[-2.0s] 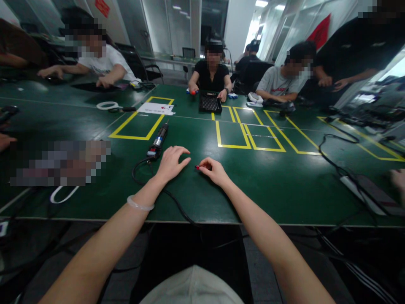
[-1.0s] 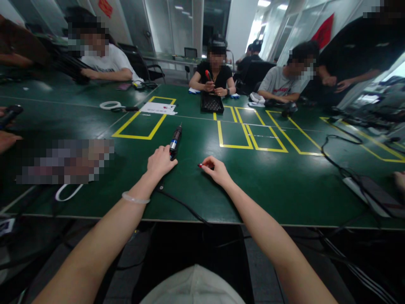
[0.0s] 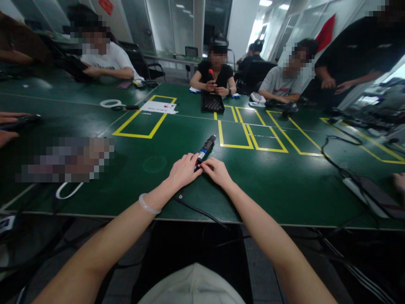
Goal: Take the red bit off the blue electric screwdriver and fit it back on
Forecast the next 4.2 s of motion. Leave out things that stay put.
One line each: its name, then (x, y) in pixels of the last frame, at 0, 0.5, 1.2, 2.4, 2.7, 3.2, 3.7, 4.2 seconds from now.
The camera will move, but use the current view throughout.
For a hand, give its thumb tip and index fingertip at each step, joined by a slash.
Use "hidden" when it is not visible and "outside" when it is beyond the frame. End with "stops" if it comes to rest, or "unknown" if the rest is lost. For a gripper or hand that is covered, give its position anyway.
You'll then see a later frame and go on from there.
black and blue electric screwdriver: (203, 154) (200, 149) (163, 137) (162, 139) (162, 139) (162, 139) (162, 138) (168, 139)
left hand: (202, 168)/(200, 156) (199, 164)/(195, 152) (168, 148)/(159, 141) (201, 164)/(205, 157) (200, 164)/(204, 157) (195, 159)/(198, 152) (168, 151)/(159, 141) (172, 154)/(166, 143)

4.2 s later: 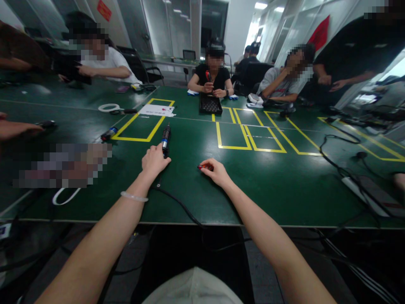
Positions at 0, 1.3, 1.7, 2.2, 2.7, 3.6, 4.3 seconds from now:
black and blue electric screwdriver: (166, 143) (201, 155) (201, 155) (201, 155) (201, 153) (162, 142) (161, 143)
left hand: (169, 158)/(163, 146) (195, 172)/(198, 155) (196, 172)/(198, 155) (197, 172)/(198, 156) (199, 166)/(197, 155) (165, 154)/(159, 144) (182, 151)/(183, 152)

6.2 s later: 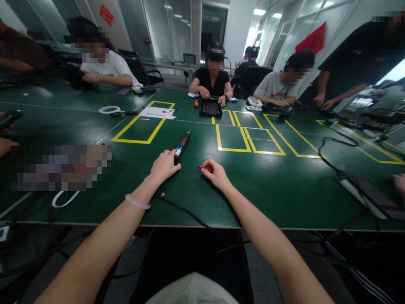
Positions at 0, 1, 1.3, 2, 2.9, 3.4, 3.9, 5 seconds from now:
black and blue electric screwdriver: (180, 149) (202, 158) (203, 158) (164, 144) (161, 145) (161, 145) (161, 145) (182, 148)
small red bit: (201, 168) hidden hidden hidden (179, 155) (199, 170) stops
left hand: (180, 164)/(176, 152) (198, 174)/(199, 159) (199, 172)/(198, 159) (166, 155)/(159, 147) (180, 155)/(180, 154) (202, 169)/(205, 160) (201, 171)/(204, 161) (183, 165)/(179, 152)
right hand: (202, 170)/(204, 169) (197, 174)/(196, 174) (201, 169)/(198, 171) (203, 170)/(201, 172) stops

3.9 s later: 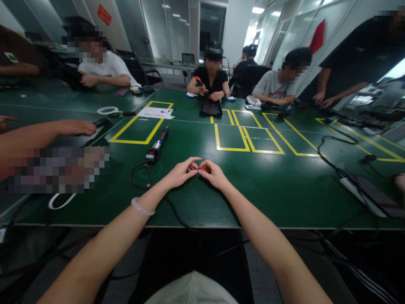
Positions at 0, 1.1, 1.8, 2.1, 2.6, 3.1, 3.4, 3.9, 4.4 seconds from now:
black and blue electric screwdriver: (158, 145) (179, 148) (199, 157) (199, 157) (200, 155) (179, 148) (158, 143) (157, 143) (155, 146)
small red bit: (197, 170) (198, 169) (198, 170) (198, 170) hidden hidden hidden hidden (186, 171)
left hand: (198, 171)/(202, 160) (180, 165)/(177, 152) (193, 175)/(196, 159) (193, 175)/(196, 159) (198, 170)/(197, 159) (178, 160)/(174, 150) (159, 154)/(152, 147) (158, 156)/(152, 152) (190, 163)/(193, 157)

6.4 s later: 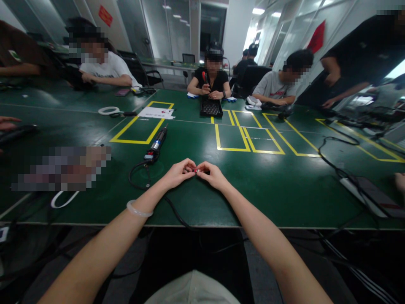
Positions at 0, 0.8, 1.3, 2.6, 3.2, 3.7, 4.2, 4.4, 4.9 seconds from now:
black and blue electric screwdriver: (156, 146) (156, 146) (156, 146) (186, 152) (200, 158) (201, 156) (176, 146) (164, 143) (160, 142)
left hand: (196, 174)/(195, 169) (197, 173)/(196, 170) (194, 172)/(194, 168) (185, 169)/(184, 154) (196, 176)/(199, 158) (201, 169)/(198, 157) (177, 157)/(173, 147) (166, 153)/(161, 144) (161, 156)/(156, 151)
right hand: (198, 174)/(197, 171) (198, 174)/(198, 171) (198, 173)/(198, 171) (199, 172)/(200, 170) (199, 172)/(199, 172) (203, 167)/(200, 168) stops

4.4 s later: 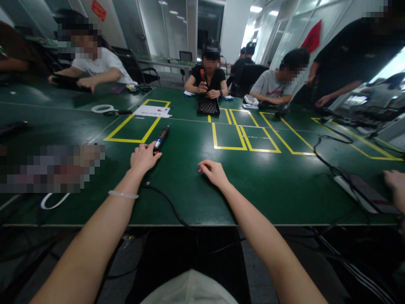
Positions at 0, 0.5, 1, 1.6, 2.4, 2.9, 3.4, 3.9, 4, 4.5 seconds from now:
black and blue electric screwdriver: (159, 142) (155, 141) (152, 144) (152, 144) (154, 142) (155, 142) (179, 148) (196, 156) stops
left hand: (161, 152)/(156, 143) (157, 155)/(152, 150) (184, 157)/(188, 153) (196, 167)/(195, 165) (157, 157)/(146, 151) (159, 155)/(151, 147) (180, 164)/(175, 153) (192, 173)/(191, 159) stops
right hand: (201, 166)/(198, 167) (200, 168)/(197, 169) (198, 167)/(196, 165) (196, 171)/(197, 166) (197, 170)/(196, 167) (197, 170)/(197, 167) (198, 169)/(199, 168) (195, 173)/(196, 172) stops

